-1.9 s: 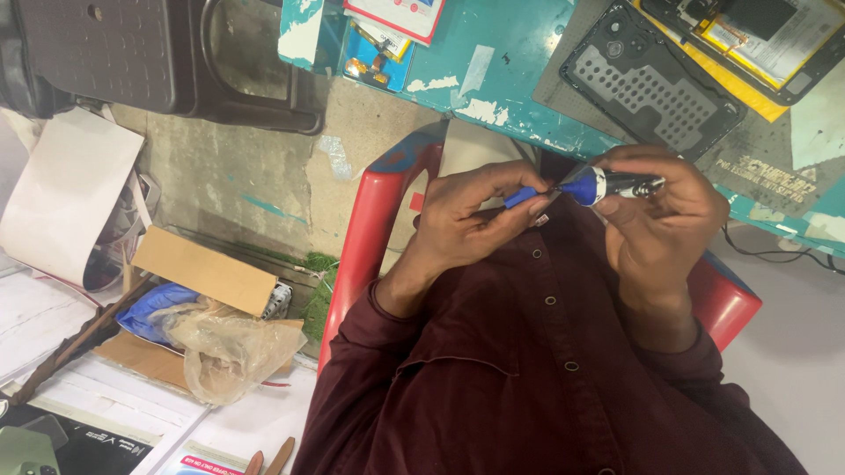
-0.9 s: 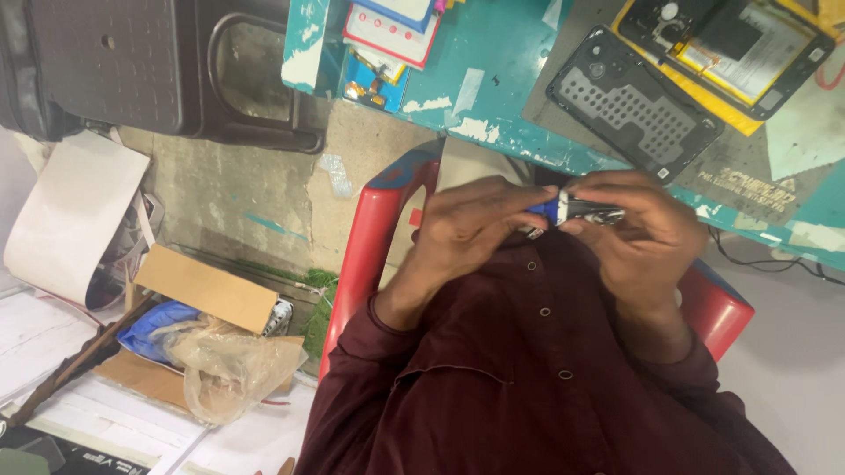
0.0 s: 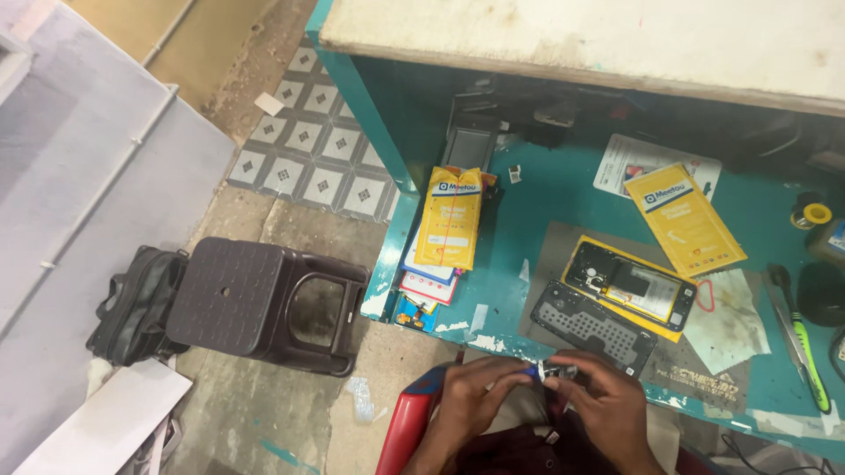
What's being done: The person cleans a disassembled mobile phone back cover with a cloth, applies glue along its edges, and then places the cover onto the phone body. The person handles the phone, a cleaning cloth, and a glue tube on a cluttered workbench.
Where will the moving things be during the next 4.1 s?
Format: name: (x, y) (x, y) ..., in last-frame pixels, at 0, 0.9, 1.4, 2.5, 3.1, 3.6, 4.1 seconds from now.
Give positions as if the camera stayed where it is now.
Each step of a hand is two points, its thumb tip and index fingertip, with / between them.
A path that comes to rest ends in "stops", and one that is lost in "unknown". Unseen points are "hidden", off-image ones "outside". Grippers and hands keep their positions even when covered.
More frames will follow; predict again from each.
glue tube with blue nozzle: (552, 372) (549, 359) (529, 272) (543, 256) stops
small blue glue cap: (526, 373) (521, 317) (519, 291) (529, 269) stops
phone back cover: (593, 329) (593, 329) (593, 329) (579, 350) (583, 361) (607, 375) (616, 391)
left hand: (523, 377)/(527, 364) (501, 382)/(524, 360) (509, 305)/(509, 294) (535, 376)/(535, 288) (542, 385)/(548, 301) (554, 398)/(549, 298) (554, 408)/(541, 298)
right hand: (555, 385)/(556, 361) (550, 380)/(548, 361) (598, 322)/(607, 295) (608, 412)/(659, 358) (612, 420)/(677, 356) (642, 439)/(728, 378) (650, 461)/(779, 427)

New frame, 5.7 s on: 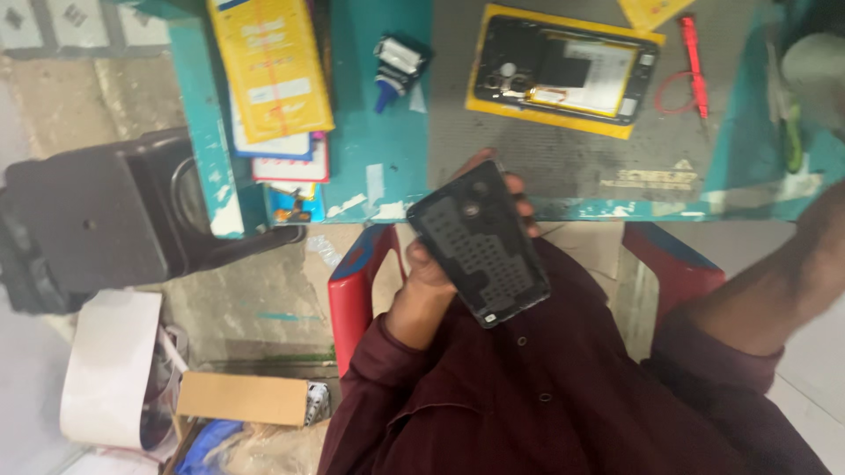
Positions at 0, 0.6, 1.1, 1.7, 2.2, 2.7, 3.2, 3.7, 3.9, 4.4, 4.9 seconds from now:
phone back cover: (478, 243) (533, 262) (511, 265) (537, 292) (535, 301) (533, 302) (526, 301) (516, 310) (517, 311) (520, 316) (528, 330)
pale green cleaning cloth: (816, 79) (750, 246) (644, 245) (575, 220) (558, 246) (559, 250) (600, 311) (735, 274) (698, 333) (551, 292) (551, 310)
left hand: (413, 251)/(488, 155) (485, 253)/(558, 178) (471, 268)/(532, 185) (495, 288)/(549, 215) (509, 321)/(535, 240) (509, 348)/(537, 240) (491, 341)/(536, 244) (460, 321)/(546, 252) (460, 320)/(547, 250) (476, 341)/(547, 255) (493, 372)/(549, 275)
right hand: outside/(834, 117) (756, 225)/(748, 216) (663, 241)/(668, 233) (578, 244)/(566, 237) (585, 266)/(564, 251) (562, 284)/(561, 272) (664, 305)/(630, 281) (774, 330)/(748, 296) (764, 347)/(729, 322) (563, 297)/(545, 284) (579, 314)/(565, 293)

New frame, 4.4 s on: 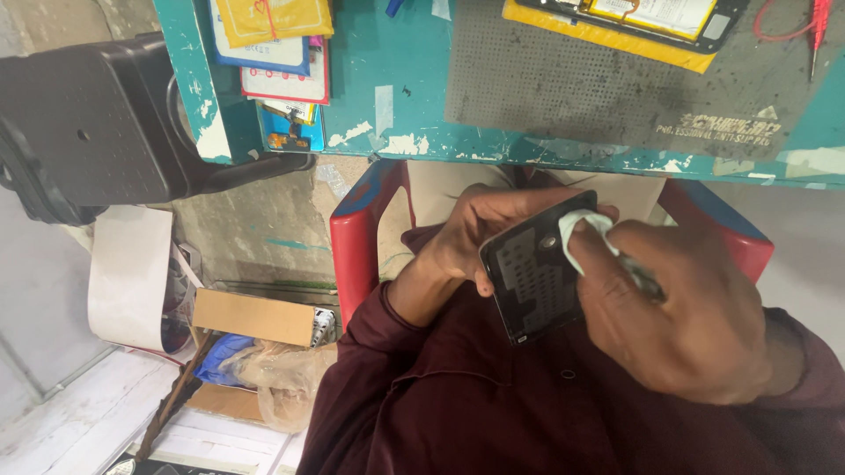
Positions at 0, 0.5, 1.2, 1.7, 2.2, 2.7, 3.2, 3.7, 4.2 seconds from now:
phone back cover: (537, 269) (545, 285) (532, 293) (541, 290) (532, 281) (519, 271) (524, 290) (554, 370) (575, 256)
pale green cleaning cloth: (586, 237) (587, 261) (575, 266) (581, 262) (617, 283) (557, 265) (682, 352) (648, 364) (624, 265)
left hand: (484, 295)/(576, 200) (500, 329)/(576, 224) (490, 335)/(564, 238) (508, 334)/(560, 254) (477, 306)/(551, 233) (468, 301)/(540, 241) (442, 315)/(556, 240) (461, 425)/(606, 328) (519, 302)/(594, 195)
right hand: (593, 248)/(574, 231) (610, 270)/(597, 244) (596, 277)/(575, 261) (608, 274)/(587, 242) (628, 274)/(623, 268) (572, 272)/(561, 257) (647, 358)/(649, 341) (612, 379)/(604, 362) (641, 306)/(624, 254)

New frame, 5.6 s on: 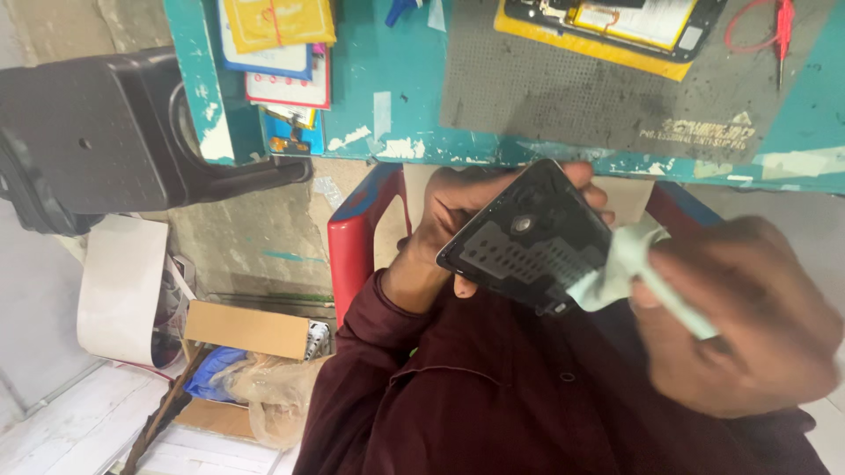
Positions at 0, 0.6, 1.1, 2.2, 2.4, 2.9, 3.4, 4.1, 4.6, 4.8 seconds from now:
phone back cover: (531, 240) (519, 234) (523, 254) (600, 290) (618, 298) (552, 201) (567, 240) (712, 203) outside outside
pale green cleaning cloth: (626, 264) (564, 240) (565, 264) outside stops
left hand: (469, 291)/(545, 175) (468, 290)/(554, 169) (455, 299)/(565, 193) (516, 458)/(665, 406) (488, 305)/(580, 151) (440, 228)/(557, 95) (466, 230)/(589, 128) (438, 186)/(536, 45) (498, 46)/outside (513, 55)/outside
right hand: (635, 268)/(658, 244) (569, 242)/(559, 230) (578, 270)/(560, 247) outside/(843, 174) outside (675, 385)/(833, 253) (719, 236)/(586, 232) (814, 302)/(687, 157) (665, 75)/(682, 8) (659, 75)/(668, 12)

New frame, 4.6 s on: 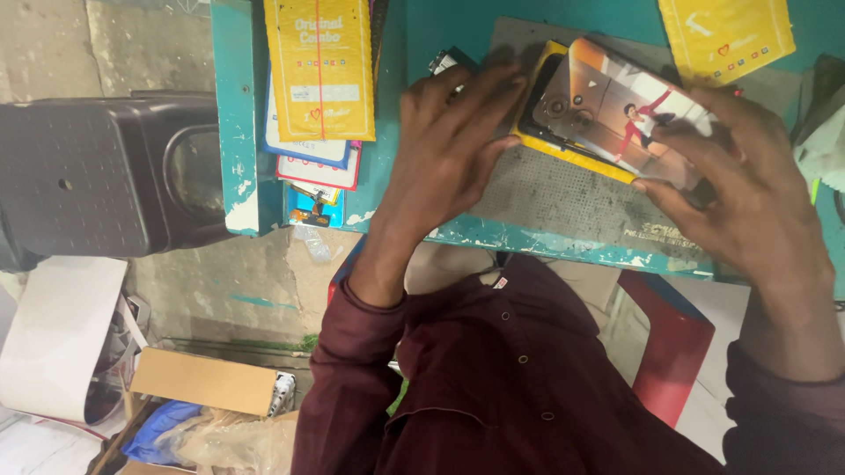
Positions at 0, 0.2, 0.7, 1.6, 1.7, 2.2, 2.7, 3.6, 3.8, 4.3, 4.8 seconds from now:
phone back cover: (640, 116) (632, 118) (617, 123) (611, 123) (610, 121) (617, 115) (617, 117) (613, 116) (616, 119) (615, 142) (601, 150)
phone body with exposed battery: (581, 116) (581, 116) (581, 116) (581, 116) (581, 116) (581, 116) (581, 116) (630, 124) (632, 128) (644, 125) (626, 142)
left hand: (513, 147)/(514, 86) (521, 150)/(536, 73) (511, 143)/(544, 70) (507, 140)/(541, 95) (513, 140)/(541, 91) (512, 125)/(539, 89) (522, 128)/(534, 86) (523, 137)/(532, 87) (525, 133)/(536, 85) (535, 112)/(531, 82) (532, 124)/(528, 102)
right hand: (645, 185)/(663, 140) (640, 183)/(652, 141) (638, 184)/(645, 140) (630, 187)/(633, 143) (629, 190)/(632, 143) (629, 189)/(631, 139) (652, 188)/(660, 127) (655, 155)/(672, 120) (650, 148)/(677, 89) (658, 173)/(674, 135) (657, 167)/(677, 154)

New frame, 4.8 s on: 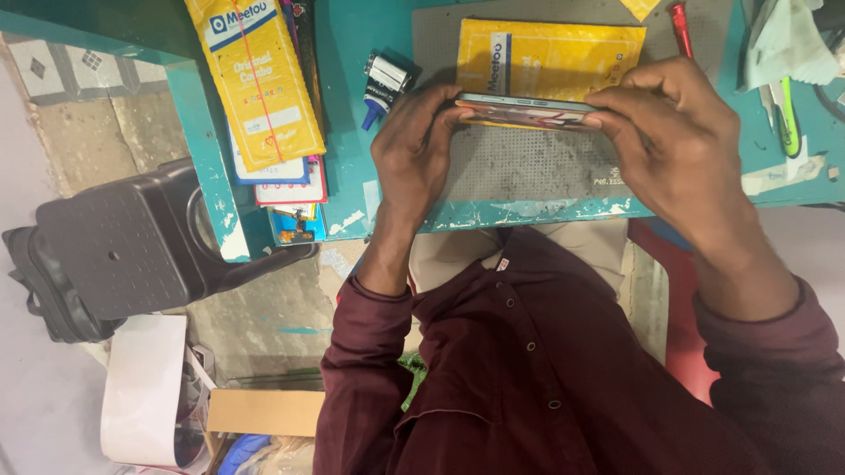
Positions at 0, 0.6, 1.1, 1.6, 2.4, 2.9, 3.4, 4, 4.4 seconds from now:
phone back cover: (531, 116) (515, 115) (503, 114) (484, 110) (541, 117) (536, 128) (528, 218) (526, 291) (527, 314)
phone body with exposed battery: (531, 103) (515, 101) (503, 103) (484, 98) (542, 106) (537, 107) (527, 220) (523, 314) (525, 326)
left hand: (465, 109)/(452, 89) (459, 105)/(449, 86) (455, 105)/(449, 85) (451, 104)/(445, 85) (448, 112)/(441, 96) (450, 129)/(437, 98) (424, 225)/(435, 197) (419, 260)/(418, 232) (429, 278)/(433, 265)
right hand: (589, 119)/(601, 102) (551, 109)/(568, 100) (533, 116)/(543, 101) (503, 109)/(510, 95) (623, 133)/(654, 86) (631, 104)/(638, 93) (625, 185)/(614, 186) (658, 384)/(632, 316) (620, 363)/(634, 345)

